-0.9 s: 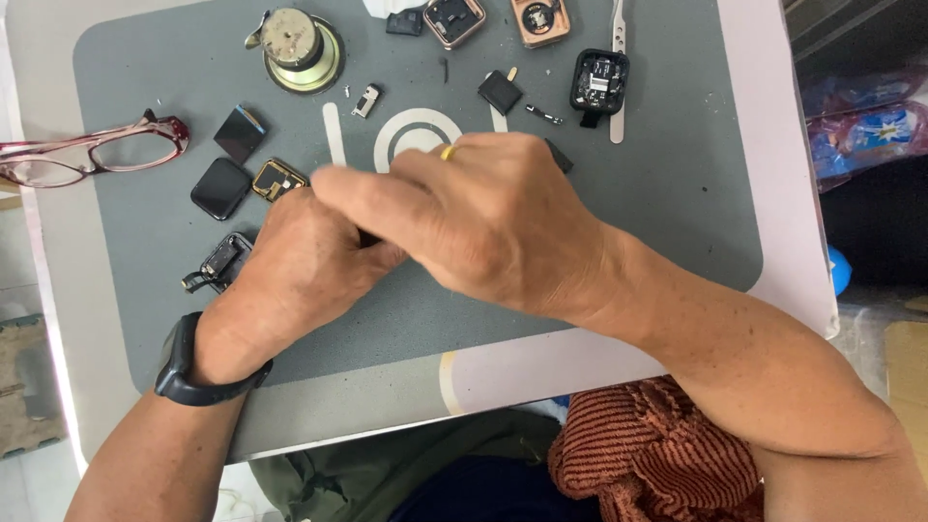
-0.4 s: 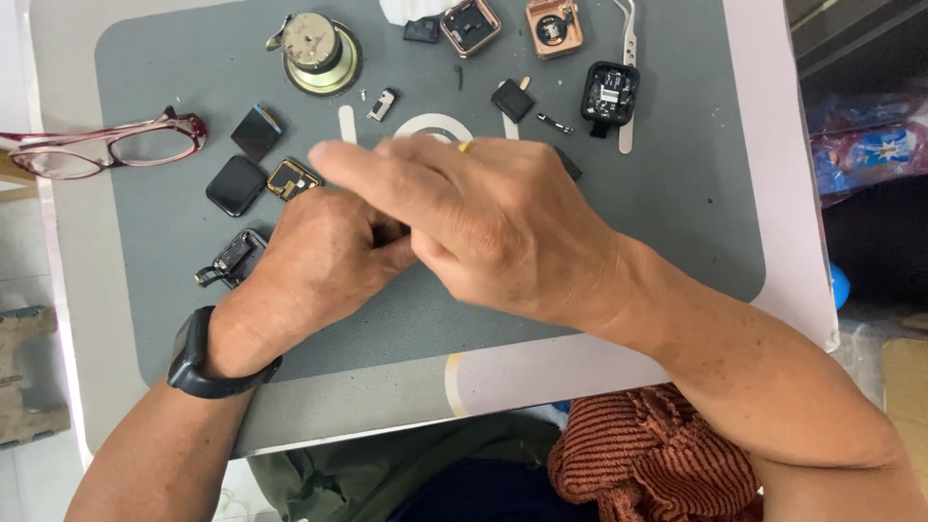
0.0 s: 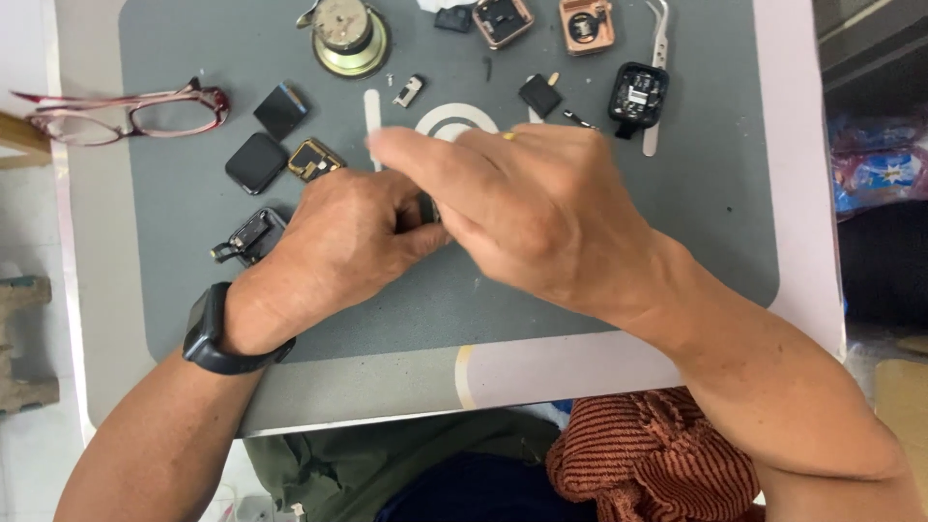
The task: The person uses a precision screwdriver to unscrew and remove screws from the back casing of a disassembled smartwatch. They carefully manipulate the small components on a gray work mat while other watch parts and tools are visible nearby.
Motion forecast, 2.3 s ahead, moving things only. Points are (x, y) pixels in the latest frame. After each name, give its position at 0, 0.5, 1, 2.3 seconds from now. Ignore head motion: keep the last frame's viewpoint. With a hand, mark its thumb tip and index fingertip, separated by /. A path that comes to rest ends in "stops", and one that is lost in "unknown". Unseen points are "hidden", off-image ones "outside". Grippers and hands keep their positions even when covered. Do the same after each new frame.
black precision screwdriver: hidden (483, 166) (474, 173) (459, 162)
open smartwatch casing with metal rim: (431, 210) (452, 206) stops
left hand: (447, 228)/(413, 227) (442, 234)/(439, 200) (447, 231)/(440, 193) (443, 230)/(437, 202)
right hand: (478, 146)/(396, 137) (450, 143)/(420, 114) (470, 163)/(414, 119) (453, 146)/(442, 164)

